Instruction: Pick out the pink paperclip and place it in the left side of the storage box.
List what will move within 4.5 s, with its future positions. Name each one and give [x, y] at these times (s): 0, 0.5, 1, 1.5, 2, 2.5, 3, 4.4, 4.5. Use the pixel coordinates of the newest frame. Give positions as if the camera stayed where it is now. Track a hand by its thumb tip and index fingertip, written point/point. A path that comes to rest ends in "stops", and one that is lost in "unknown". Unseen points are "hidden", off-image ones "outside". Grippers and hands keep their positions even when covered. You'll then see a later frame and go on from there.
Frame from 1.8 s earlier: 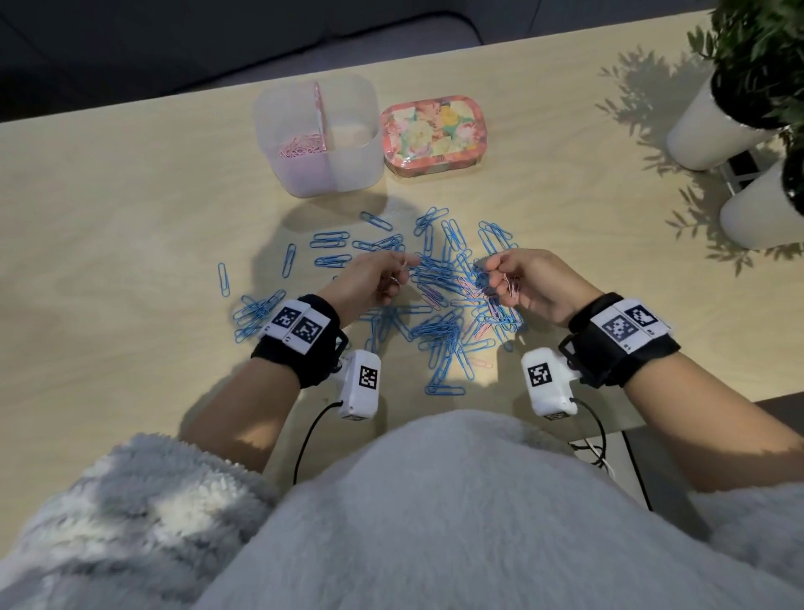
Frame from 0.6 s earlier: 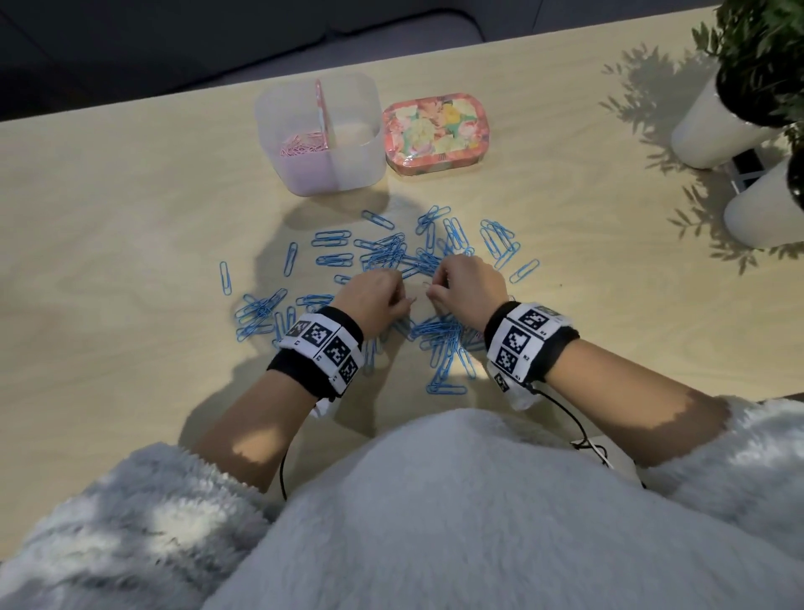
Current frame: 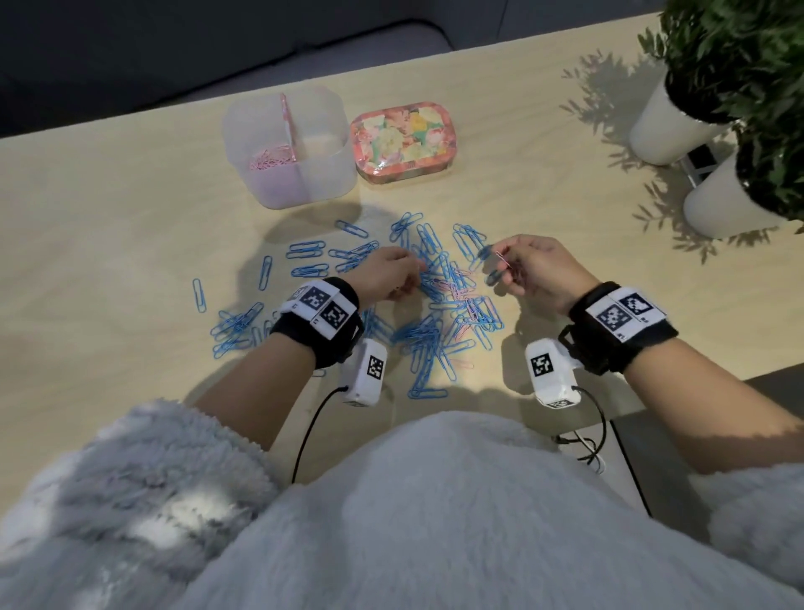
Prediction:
small bunch of pink paperclips: [501, 260] [481, 261] [474, 277] [465, 244] [306, 144] hidden hidden hidden hidden
pink paperclip: hidden hidden [352, 235] [252, 130] hidden hidden hidden hidden hidden
left hand: [418, 270]/[422, 273] [441, 281]/[440, 279] [373, 235]/[369, 239] [251, 137]/[264, 134] [226, 138]/[244, 125] [299, 270]/[308, 265] [442, 326]/[439, 318] [440, 287]/[438, 280] [442, 290]/[435, 282]
right hand: [506, 259]/[491, 255] [461, 274]/[467, 277] [459, 282]/[463, 288] [441, 257]/[446, 265] [311, 132]/[306, 130] [276, 96]/[271, 101] [489, 304]/[499, 316] [475, 287]/[481, 291] [484, 273]/[491, 279]

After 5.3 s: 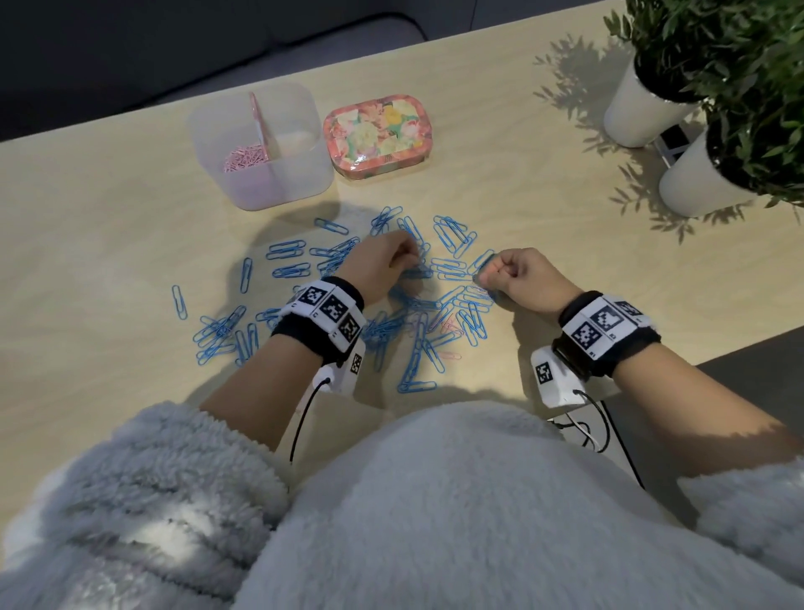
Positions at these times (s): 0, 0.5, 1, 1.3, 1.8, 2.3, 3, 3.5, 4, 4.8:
small bunch of pink paperclips: hidden hidden [501, 267] [519, 273] [455, 296] hidden hidden [520, 295] [464, 257] [366, 192]
left hand: [411, 256]/[413, 257] [415, 275]/[419, 269] [396, 255]/[406, 255] [414, 298]/[406, 309] [400, 311]/[395, 311] [417, 323]/[409, 314] [401, 288]/[396, 288] [446, 316]/[445, 328] [451, 347]/[448, 344] [242, 134]/[239, 130]
right hand: [479, 279]/[485, 282] [488, 273]/[495, 278] [495, 272]/[492, 269] [517, 261]/[510, 264] [441, 313]/[442, 316] [437, 320]/[438, 322] [449, 327]/[460, 330] [513, 284]/[505, 278] [485, 312]/[490, 314] [364, 190]/[365, 206]

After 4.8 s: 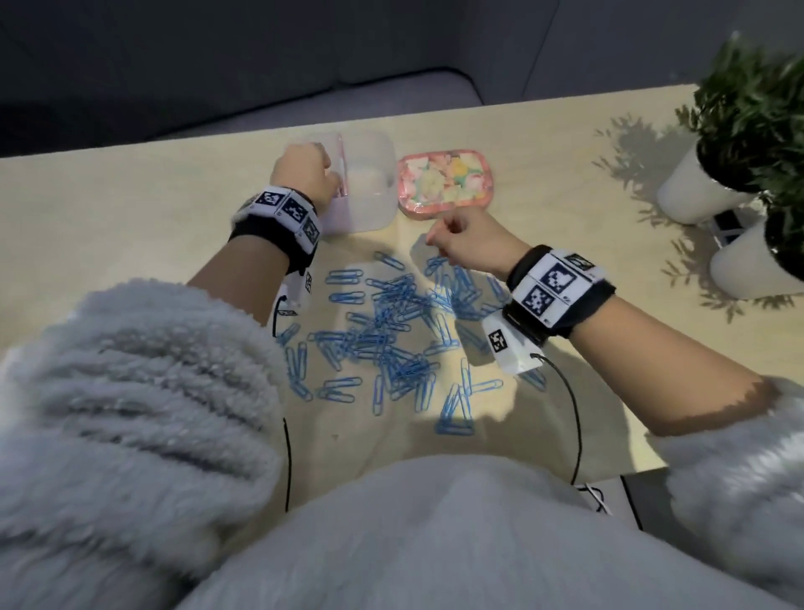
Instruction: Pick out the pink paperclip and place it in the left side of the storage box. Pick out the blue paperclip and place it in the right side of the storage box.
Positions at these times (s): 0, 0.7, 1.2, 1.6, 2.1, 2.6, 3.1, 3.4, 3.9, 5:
bunch of blue paperclips: hidden hidden hidden hidden hidden [376, 275] [373, 161] hidden hidden hidden
bunch of blue paperclips: hidden hidden hidden hidden hidden [333, 341] [338, 263] [361, 163] hidden hidden
left hand: [326, 169]/[322, 165] [263, 354]/[255, 347] [251, 318]/[239, 298] [302, 335]/[292, 316] [334, 379]/[319, 334] [332, 344]/[333, 334] [344, 275]/[342, 268] [359, 173]/[358, 176] [396, 221]/[395, 222] [382, 313]/[380, 305]
right hand: [432, 233]/[430, 248] [307, 204]/[291, 199] [386, 273]/[368, 266] [308, 317]/[304, 306] [351, 366]/[331, 324] [378, 280]/[370, 271] [355, 155]/[364, 152] [404, 144]/[398, 162] [496, 248]/[491, 251] [414, 304]/[410, 296]

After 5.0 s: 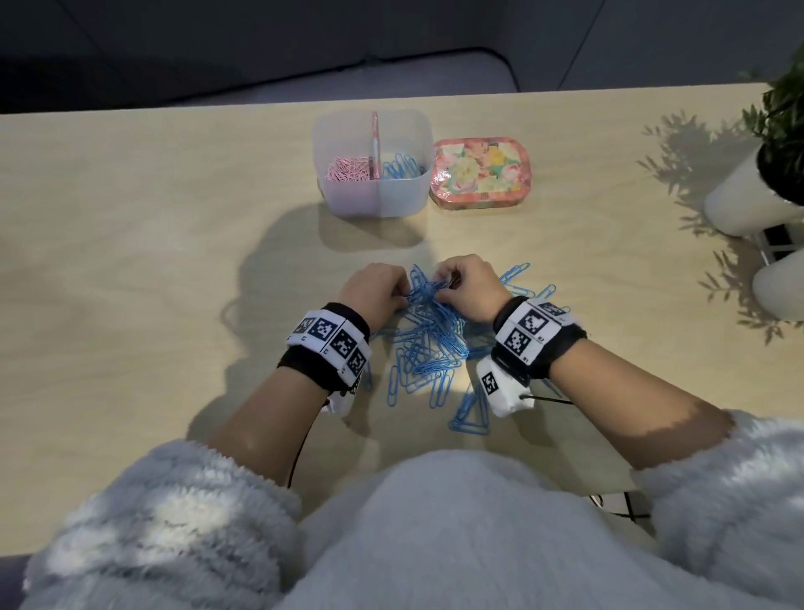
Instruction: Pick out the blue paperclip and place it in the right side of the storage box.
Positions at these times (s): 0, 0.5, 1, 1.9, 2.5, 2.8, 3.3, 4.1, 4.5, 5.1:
bunch of blue paperclips: [438, 287] [434, 143] hidden hidden hidden hidden hidden hidden hidden hidden
bunch of blue paperclips: [413, 287] [381, 263] [404, 141] hidden hidden hidden hidden hidden hidden hidden
bunch of blue paperclips: hidden hidden hidden hidden hidden [449, 310] [433, 145] hidden hidden hidden
bunch of blue paperclips: hidden hidden hidden hidden hidden [427, 310] [406, 284] hidden hidden hidden
left hand: [404, 303]/[403, 294] [380, 268]/[379, 266] [399, 138]/[398, 137] [460, 307]/[458, 301] [440, 337]/[444, 295] [414, 308]/[418, 308] [400, 286]/[403, 278] [414, 152]/[398, 135] [449, 338]/[449, 293] [434, 338]/[440, 299]
right hand: [438, 297]/[434, 288] [419, 152]/[423, 139] [463, 144]/[441, 142] [489, 308]/[484, 297] [439, 351]/[457, 305] [464, 316]/[451, 308] [430, 160]/[433, 155] [507, 256]/[501, 261] [516, 394]/[533, 338] [455, 340]/[475, 284]

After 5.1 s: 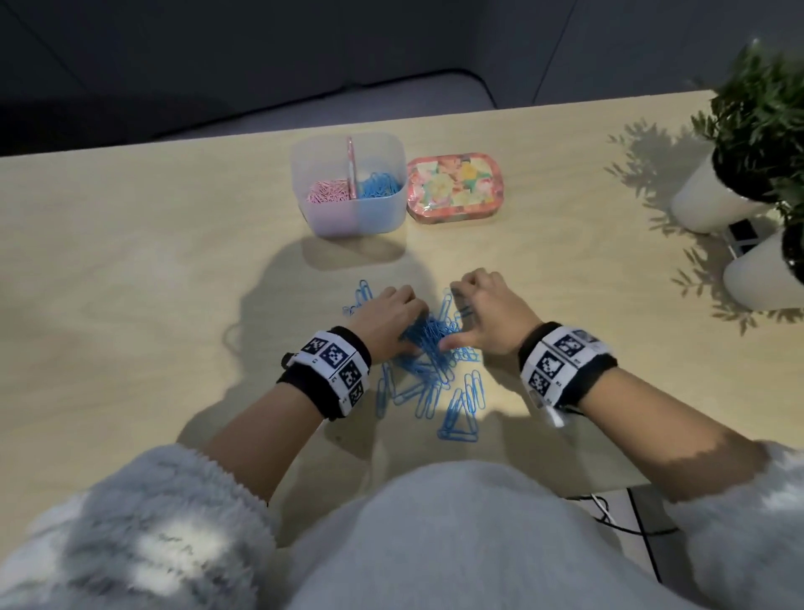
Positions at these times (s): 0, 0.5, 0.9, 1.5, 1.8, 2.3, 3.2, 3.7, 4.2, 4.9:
bunch of blue paperclips: hidden [432, 314] [407, 162] hidden hidden hidden hidden hidden hidden hidden
bunch of blue paperclips: hidden [406, 319] [387, 281] [377, 154] hidden hidden hidden hidden hidden hidden
bunch of blue paperclips: hidden hidden hidden hidden hidden hidden [396, 331] [415, 206] hidden hidden
bunch of blue paperclips: hidden hidden hidden hidden hidden hidden [378, 332] [365, 307] [353, 178] hidden
left hand: [419, 349]/[423, 310] [404, 315]/[403, 308] [389, 290]/[388, 287] [380, 151]/[379, 153] [388, 160]/[390, 161] [388, 347]/[377, 328] [378, 341]/[380, 326] [364, 313]/[364, 304] [358, 191]/[353, 182] [347, 338]/[321, 332]
right hand: [438, 349]/[456, 294] [441, 311]/[432, 306] [397, 175]/[399, 172] [440, 163]/[426, 169] [531, 265]/[528, 271] [508, 317]/[502, 316] [412, 329]/[399, 322] [398, 208]/[418, 197] [376, 156]/[384, 153] [470, 386]/[468, 330]

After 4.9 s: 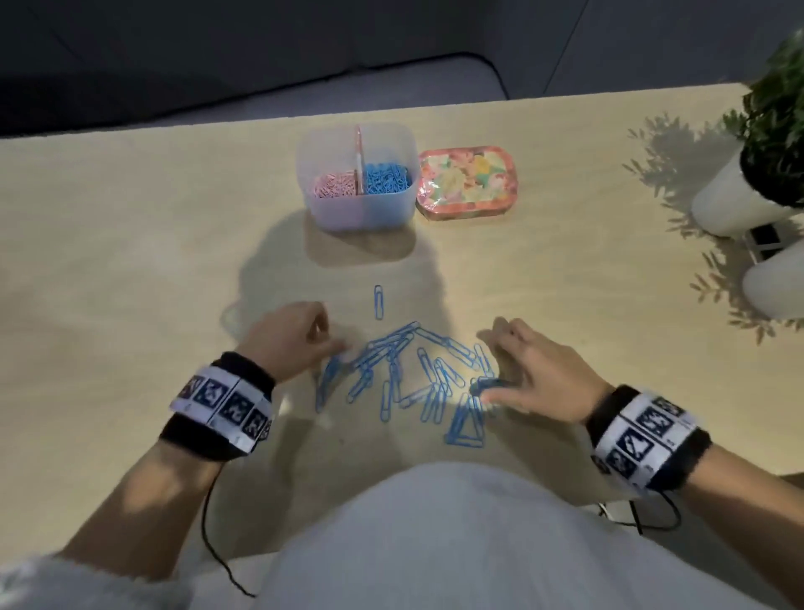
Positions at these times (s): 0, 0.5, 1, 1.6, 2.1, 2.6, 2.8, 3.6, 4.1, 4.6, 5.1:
bunch of blue paperclips: hidden hidden hidden [415, 312] [390, 150] hidden hidden hidden hidden hidden hidden
bunch of blue paperclips: hidden hidden hidden [373, 342] [363, 261] hidden hidden hidden hidden hidden hidden
bunch of blue paperclips: hidden hidden hidden hidden hidden hidden hidden hidden [415, 332] [401, 171] hidden
bunch of blue paperclips: hidden hidden hidden hidden hidden hidden hidden hidden [387, 342] [366, 331] [366, 198]
left hand: [352, 340]/[325, 333] [387, 358]/[375, 339] [394, 378]/[372, 333] [372, 347]/[375, 339] [372, 271]/[370, 265] [389, 154]/[399, 161] [399, 218]/[392, 218] [405, 399]/[372, 324] [387, 352]/[387, 330] [371, 338]/[368, 324] [374, 209]/[372, 195]
right hand: [478, 393]/[476, 334] [422, 377]/[417, 330] [394, 392]/[380, 318] [430, 313]/[420, 310] [395, 165]/[400, 163] [448, 209]/[441, 223] [467, 312]/[464, 301] [422, 384]/[423, 308] [415, 336]/[411, 330] [396, 189]/[406, 179] [395, 135]/[390, 146]

